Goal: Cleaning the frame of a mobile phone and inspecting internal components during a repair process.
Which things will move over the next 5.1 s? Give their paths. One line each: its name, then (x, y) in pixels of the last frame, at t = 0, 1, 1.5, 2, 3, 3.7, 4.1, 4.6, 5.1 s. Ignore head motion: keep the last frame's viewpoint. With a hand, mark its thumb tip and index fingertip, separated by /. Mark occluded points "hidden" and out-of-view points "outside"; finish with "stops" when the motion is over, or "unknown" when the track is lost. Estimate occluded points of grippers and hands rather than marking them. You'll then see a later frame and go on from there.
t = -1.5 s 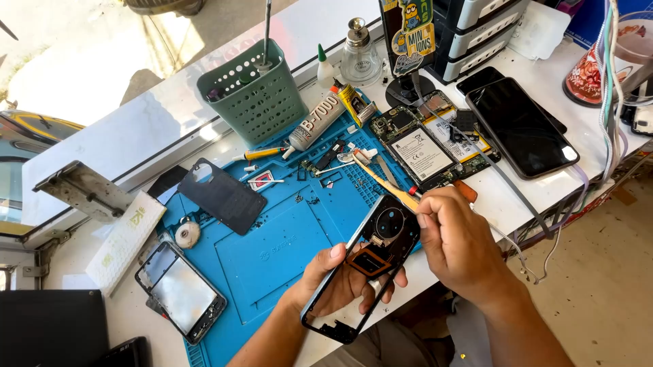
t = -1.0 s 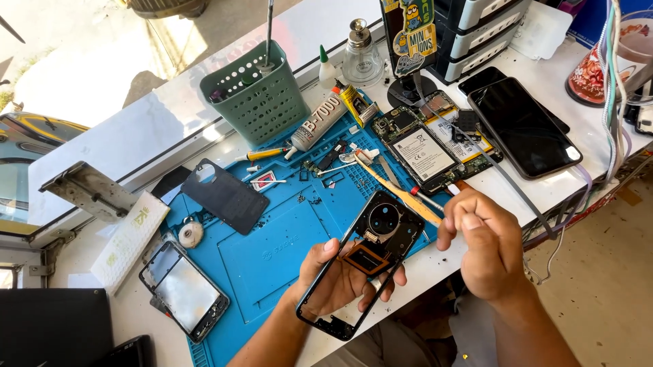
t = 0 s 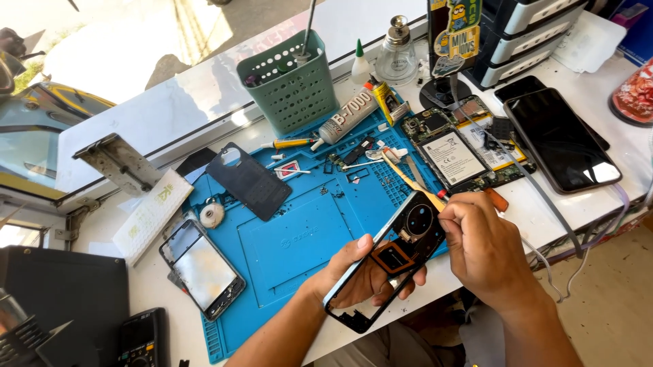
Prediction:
black phone frame with round camera ring: (386, 262) (387, 262) (366, 236) (349, 222) (376, 234) (387, 246) stops
left hand: (370, 237)/(427, 250) (368, 233)/(430, 248) (337, 214)/(398, 212) (318, 208)/(375, 200) (361, 235)/(402, 221) (375, 246)/(408, 211) (376, 248)/(406, 203) (384, 246)/(406, 202) (384, 247)/(403, 200)
right hand: (449, 221)/(449, 216) (464, 217)/(461, 215) (472, 269)/(474, 265) (440, 263)/(433, 274) (379, 271)/(361, 267) (383, 279)/(367, 295) (384, 279)/(370, 294) (383, 277)/(372, 287) (385, 275)/(386, 298)

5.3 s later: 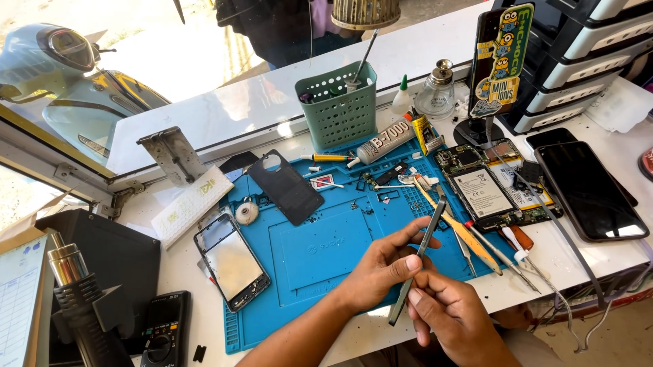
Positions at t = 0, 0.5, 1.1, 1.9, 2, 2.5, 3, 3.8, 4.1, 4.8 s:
black phone frame with round camera ring: (418, 262) (418, 260) (419, 261) (405, 248) (397, 240) (398, 242) (399, 244) (400, 243) (398, 239) (391, 235)
left hand: (416, 259)/(431, 219) (418, 258)/(429, 217) (418, 259)/(427, 217) (398, 241)/(425, 223) (382, 230)/(421, 222) (377, 229)/(424, 221) (379, 231)/(424, 221) (381, 228)/(423, 218) (378, 226)/(421, 215) (371, 220)/(411, 211)
right hand: (411, 288)/(412, 314) (412, 292)/(418, 308) (419, 293)/(420, 306) (416, 290)/(420, 304) (427, 289)/(423, 303) (387, 300)/(381, 280) (389, 297)/(383, 295) (395, 296)/(385, 284) (396, 295)/(388, 279) (401, 281)/(390, 270)

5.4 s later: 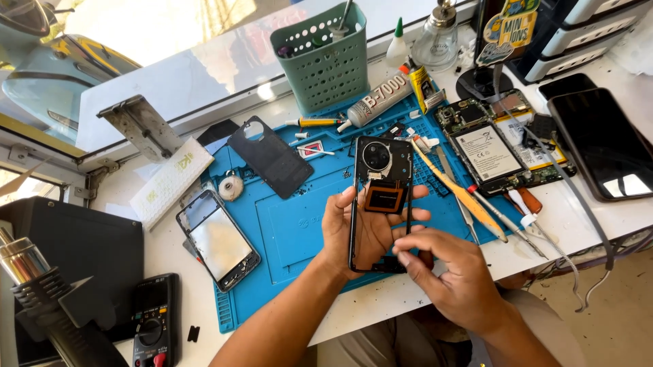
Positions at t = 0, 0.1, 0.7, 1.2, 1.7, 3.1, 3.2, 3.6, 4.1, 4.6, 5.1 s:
black phone frame with round camera ring: (381, 205) (381, 204) (382, 205) (389, 212) (392, 218) (394, 223) (394, 222) (396, 222) (393, 221) (390, 224) (387, 221)
left hand: (356, 189)/(408, 180) (354, 189)/(410, 178) (356, 192)/(411, 182) (370, 190)/(420, 190) (374, 189)/(420, 188) (375, 184)/(425, 198) (375, 185)/(424, 202) (378, 184)/(424, 203) (373, 182)/(421, 200) (372, 182)/(423, 195) (374, 180)/(418, 196)
right hand: (400, 255)/(396, 249) (410, 251)/(407, 241) (417, 256)/(409, 248) (424, 251)/(409, 259) (414, 260)/(412, 260) (413, 261)/(401, 261) (413, 260)/(398, 259) (418, 259)/(407, 265) (421, 259)/(404, 263) (409, 257)/(405, 270) (388, 250)/(385, 260)

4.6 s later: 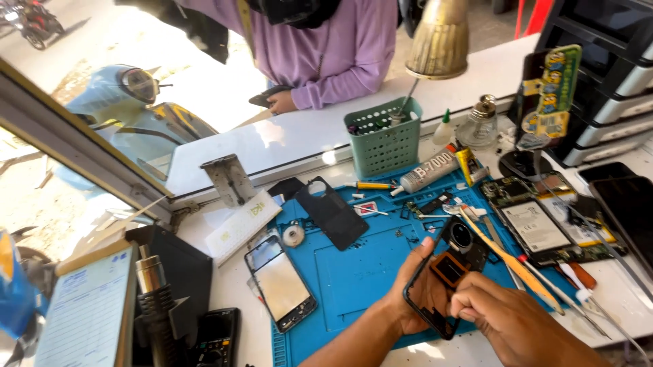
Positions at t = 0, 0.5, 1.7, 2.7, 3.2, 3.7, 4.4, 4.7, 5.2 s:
mint green smartphone: hidden hidden hidden (268, 7) outside outside outside outside outside
right hand: (468, 308)/(463, 321) (447, 299)/(442, 311) (163, 14)/outside (308, 75)/(287, 38) (636, 280)/outside outside outside outside outside

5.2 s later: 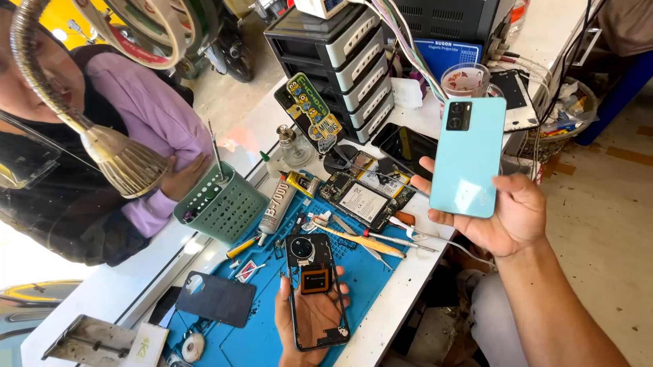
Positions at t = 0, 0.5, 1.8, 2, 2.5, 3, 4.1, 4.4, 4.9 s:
mint green smartphone: (468, 157) (459, 165) (466, 167) (465, 168) (470, 164) (482, 166) stops
right hand: (494, 182)/(448, 146) (459, 203)/(435, 165) (481, 187)/(454, 153) (479, 182)/(449, 161) (477, 192)/(459, 172) (492, 182)/(476, 156) (498, 193)/(475, 163) (500, 189)/(479, 159) (502, 199)/(473, 163)

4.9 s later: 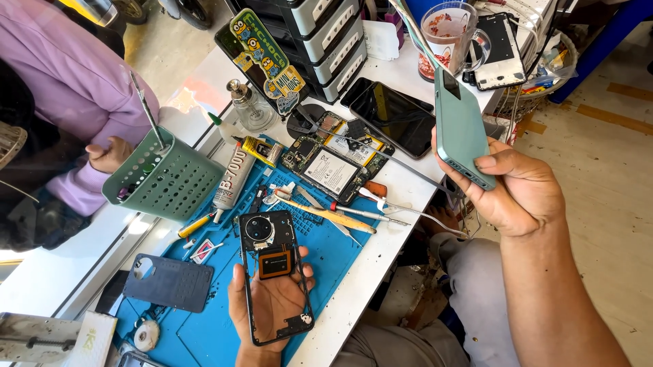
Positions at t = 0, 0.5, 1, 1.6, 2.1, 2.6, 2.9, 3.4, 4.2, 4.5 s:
mint green smartphone: (463, 127) (474, 105) (465, 113) (457, 119) (458, 117) (462, 119) (472, 119) (468, 113) (446, 122) (442, 122)
right hand: (483, 168)/(452, 123) (458, 172)/(469, 109) (471, 166)/(454, 127) (447, 162)/(467, 103) (452, 164)/(456, 117) (446, 166)/(465, 112) (478, 173)/(469, 111) (474, 201)/(468, 100) (466, 205)/(440, 117) (451, 202)/(434, 117)

